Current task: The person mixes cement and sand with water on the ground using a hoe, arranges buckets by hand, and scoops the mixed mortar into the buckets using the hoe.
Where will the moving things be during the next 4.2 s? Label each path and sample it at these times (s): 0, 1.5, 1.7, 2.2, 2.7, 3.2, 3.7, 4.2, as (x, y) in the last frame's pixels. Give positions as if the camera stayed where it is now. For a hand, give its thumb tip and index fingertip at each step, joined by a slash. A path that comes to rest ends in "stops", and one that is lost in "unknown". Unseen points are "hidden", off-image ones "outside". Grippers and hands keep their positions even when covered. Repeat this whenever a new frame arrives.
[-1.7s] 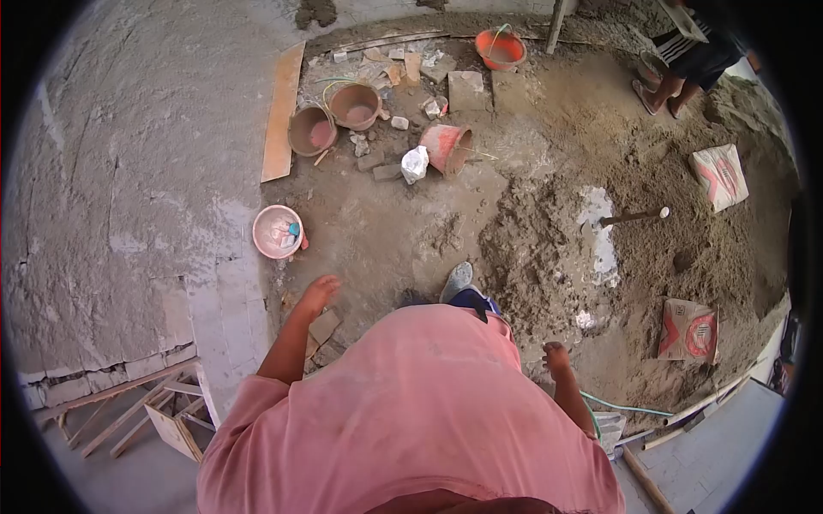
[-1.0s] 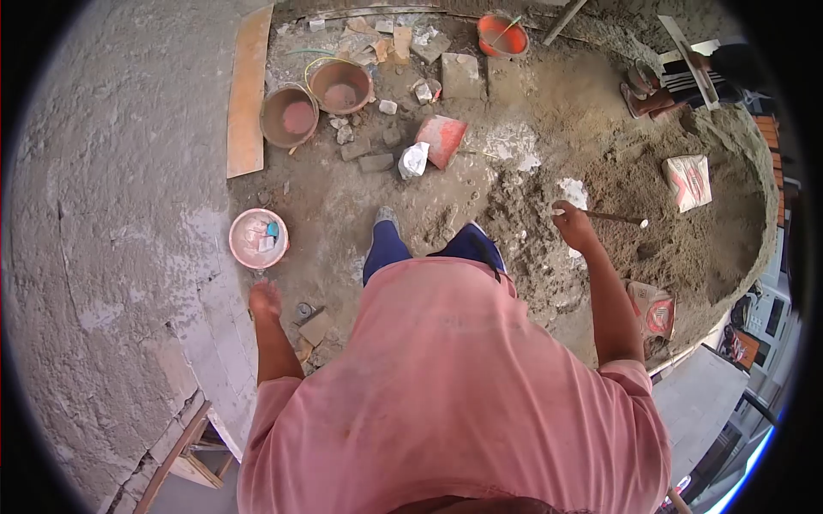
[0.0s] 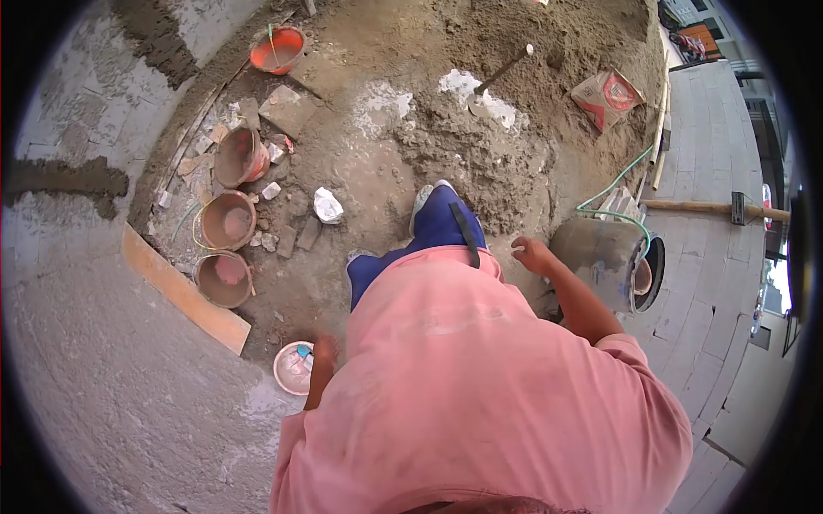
hoe with wooden handle: (499, 73) (500, 74) (504, 88) (490, 99) (434, 166) (448, 132) (406, 91) (440, 149)
left hand: (326, 330)/(332, 330) (399, 195)/(379, 197) (394, 201)/(373, 204) (493, 92)/(480, 97) (449, 161)/(445, 163) (461, 126)/(458, 130) (421, 92)/(412, 92) (459, 151)/(450, 153)
right hand: (515, 255)/(515, 248) (524, 58)/(526, 54) (523, 95)/(527, 96) (476, 126)/(478, 127) (437, 188)/(436, 191) (448, 151)/(449, 153) (426, 109)/(425, 110) (458, 162)/(459, 162)

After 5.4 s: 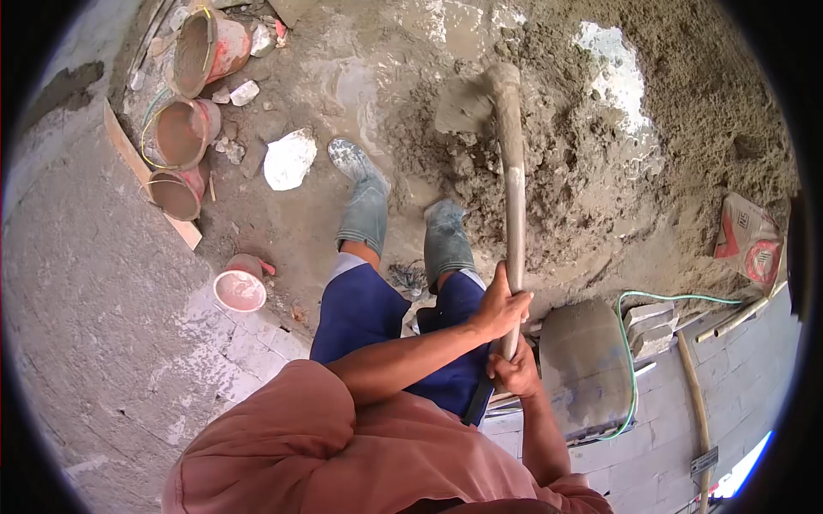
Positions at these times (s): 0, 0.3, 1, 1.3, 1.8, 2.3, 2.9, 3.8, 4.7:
hoe with wooden handle: (514, 180) (352, 82) (595, 195) (703, 172) (586, 135) (572, 174) (653, 168) (668, 132) (533, 92)
left hand: (530, 293)/(518, 267) (379, 103)/(378, 106) (597, 265)/(591, 254) (682, 190)/(675, 175) (543, 187)/(542, 164) (538, 199)/(529, 196) (623, 169)/(627, 151) (632, 131)/(636, 111) (513, 113)/(501, 110)
right hand: (495, 358)/(497, 343) (376, 170)/(374, 166) (508, 347)/(515, 332) (619, 211)/(616, 205) (445, 201)/(447, 195) (497, 219)/(489, 220) (614, 176)/(610, 174) (619, 122)/(612, 119) (479, 205)/(474, 200)

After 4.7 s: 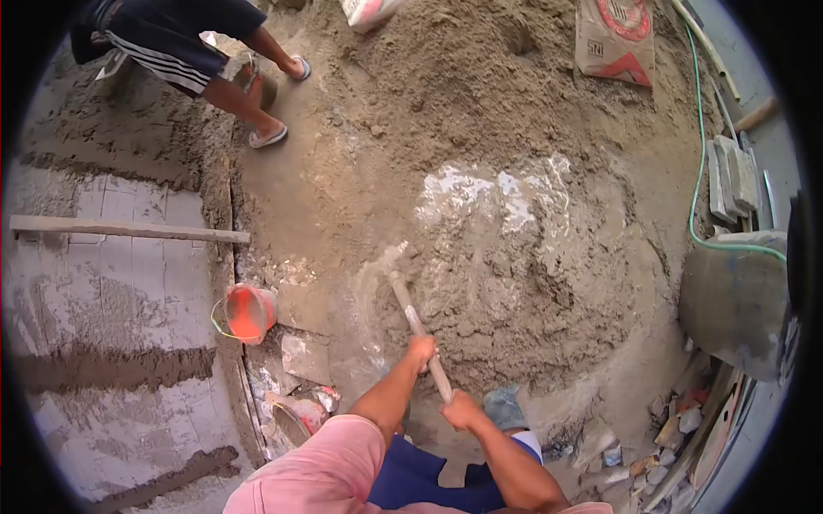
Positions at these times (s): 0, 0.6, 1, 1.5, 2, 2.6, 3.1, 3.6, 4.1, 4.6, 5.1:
hoe with wooden handle: (415, 324) (542, 249) (468, 333) (568, 245) (508, 304) (602, 236) (545, 275) (561, 237) (396, 331) (231, 344) (252, 247)
left hand: (433, 337)/(431, 340) (542, 278)/(534, 274) (466, 370)/(461, 360) (568, 286)/(555, 265) (511, 349)/(506, 330) (588, 285)/(575, 266) (538, 338)/(531, 325) (552, 259)/(544, 251) (434, 386)/(424, 377) (237, 380)/(234, 374) (234, 402)/(230, 403)
right hand: (444, 410)/(452, 405) (499, 352)/(503, 354) (413, 440)/(426, 437) (541, 313)/(540, 316) (446, 420)/(456, 410) (566, 305)/(563, 308) (480, 388)/(488, 381) (520, 298)/(517, 298) (407, 459)/(423, 444) outside outside

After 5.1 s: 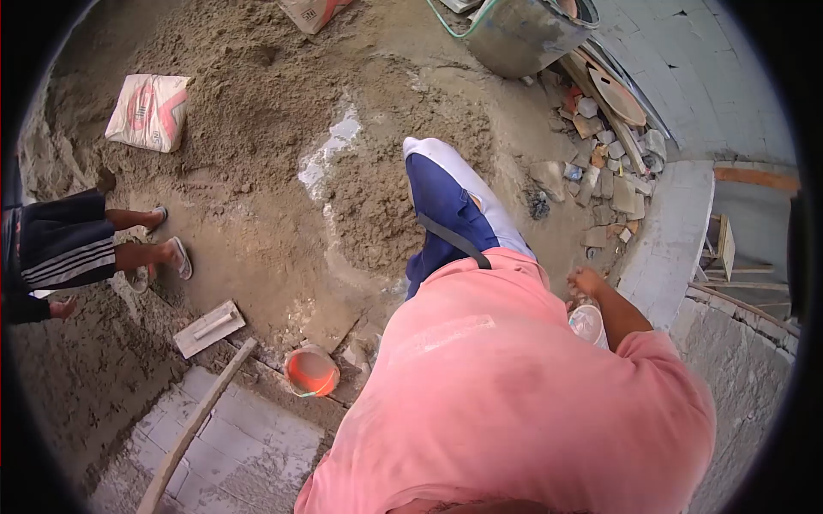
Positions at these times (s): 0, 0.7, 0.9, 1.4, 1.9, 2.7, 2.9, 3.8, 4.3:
hoe with wooden handle: (289, 247) (239, 135) (230, 107) outside (387, 22) (418, 74) (408, 96) (393, 66) (381, 143)
left hand: (373, 362)/(373, 366) (257, 215)/(253, 218) (228, 144)/(223, 146) outside (385, 40)/(380, 39) (410, 94)/(406, 92) (399, 118)/(396, 120) (389, 84)/(386, 88) (380, 160)/(376, 159)
right hand: (568, 278)/(566, 282) (439, 140)/(440, 145) (405, 74)/(407, 79) (305, 22)/(317, 34) (339, 65)/(349, 70) (387, 103)/(389, 109) (376, 129)/(380, 136) (370, 102)/(373, 108) (344, 187)/(349, 195)

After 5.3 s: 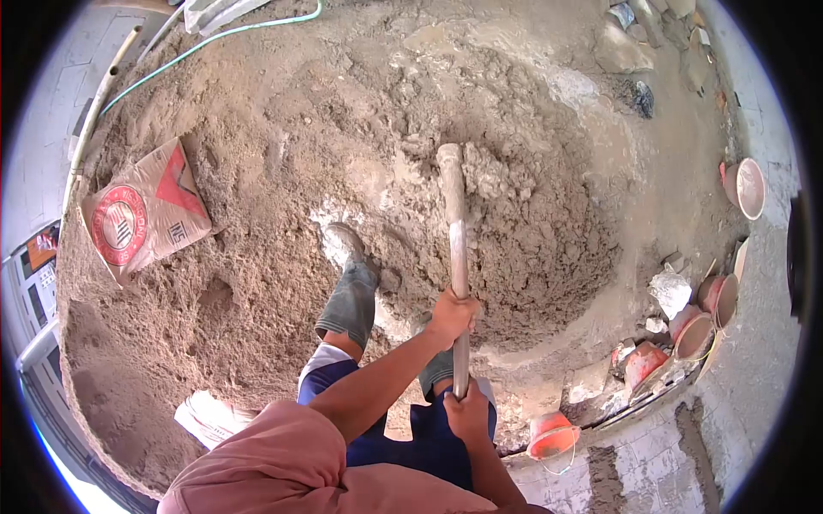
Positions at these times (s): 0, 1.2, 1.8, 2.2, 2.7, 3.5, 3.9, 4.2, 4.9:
hoe with wooden handle: (458, 247) (480, 245) (535, 258) (501, 230) (477, 267) (540, 180) (527, 255) (509, 85) (501, 342)
left hand: (477, 298)/(474, 298) (495, 287)/(487, 281) (537, 277)/(527, 274) (492, 291)/(487, 280) (467, 299)/(460, 293) (528, 202)/(517, 190) (521, 332)/(518, 305) (500, 84)/(486, 83) (520, 373)/(513, 362)
right hand: (451, 389)/(463, 384) (451, 382)/(454, 381) (446, 320)/(449, 325) (366, 364)/(376, 355) (377, 375)/(382, 376) (503, 258)/(503, 259) (450, 393)/(459, 382) (475, 110)/(476, 113) (478, 455)/(480, 448)

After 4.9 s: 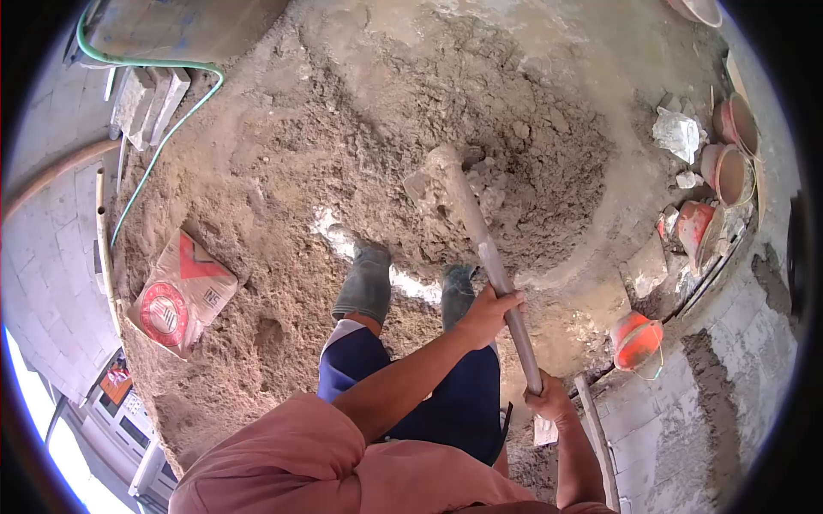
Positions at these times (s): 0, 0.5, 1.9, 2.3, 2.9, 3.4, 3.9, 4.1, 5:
hoe with wooden handle: (489, 257) (318, 76) (493, 49) (524, 244) (476, 49) (521, 280) (247, 377) (192, 345) (150, 287)
left hand: (514, 280)/(506, 271) (326, 110)/(317, 101) (503, 92)/(489, 84) (529, 348)/(525, 312) (469, 89)/(456, 86) (537, 299)/(529, 287) (231, 303)/(235, 317) (167, 308)/(168, 318) (131, 274)/(129, 283)
right hand: (521, 384)/(521, 376) (294, 147)/(297, 148) (483, 148)/(488, 148) (491, 407)/(498, 400) (452, 109)/(451, 106) (508, 418)/(513, 410) (406, 482)/(411, 458) (473, 442)/(474, 422) (401, 324)/(407, 302)

